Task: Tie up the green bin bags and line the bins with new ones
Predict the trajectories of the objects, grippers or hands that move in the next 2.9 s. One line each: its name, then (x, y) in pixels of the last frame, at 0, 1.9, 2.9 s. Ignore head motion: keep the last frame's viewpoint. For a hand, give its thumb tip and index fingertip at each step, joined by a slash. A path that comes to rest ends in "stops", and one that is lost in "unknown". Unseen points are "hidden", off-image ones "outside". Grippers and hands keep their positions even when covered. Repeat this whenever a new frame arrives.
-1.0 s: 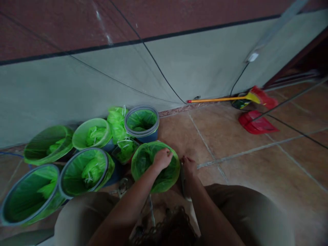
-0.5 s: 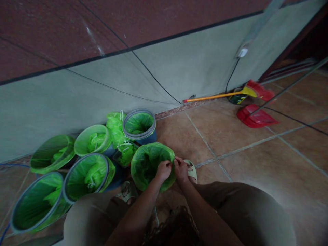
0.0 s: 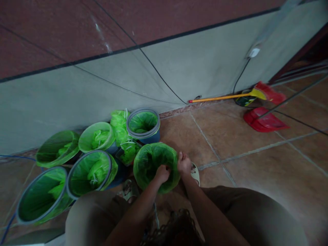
small bin lined with a green bag: (156, 167) (161, 172) (148, 175)
grey plastic bin rim ring: (143, 122) (143, 122) (147, 144)
left hand: (170, 170)/(172, 173) (147, 159)/(141, 149) (108, 131)/(120, 133)
right hand: (182, 153)/(178, 156) (152, 139)/(152, 136) (161, 161)/(155, 160)

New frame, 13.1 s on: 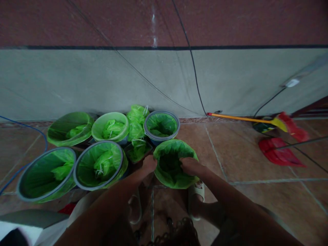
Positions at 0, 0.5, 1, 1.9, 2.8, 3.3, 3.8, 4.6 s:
left hand: (155, 159)/(155, 162) (158, 162)/(153, 161) (166, 177)/(167, 178) (164, 182)/(163, 185) (161, 178)/(165, 174) (168, 187)/(167, 187) (164, 184)/(163, 186) (166, 186)/(166, 184)
right hand: (183, 167)/(181, 166) (182, 173)/(179, 172) (184, 182)/(181, 184) (187, 184)/(185, 185) (181, 193)/(179, 191) (175, 190)/(174, 186) (188, 188)/(184, 187) (186, 184)/(183, 184)

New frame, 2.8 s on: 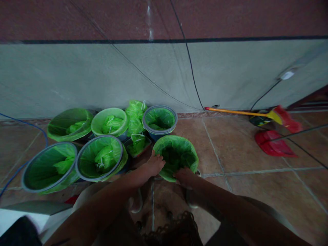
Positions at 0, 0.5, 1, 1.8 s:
left hand: (160, 169)/(163, 165) (166, 176)/(166, 177) (162, 174)/(161, 176) (164, 175)/(164, 174)
right hand: (179, 181)/(177, 180) (173, 179)/(172, 176) (185, 177)/(181, 177) (183, 173)/(181, 174)

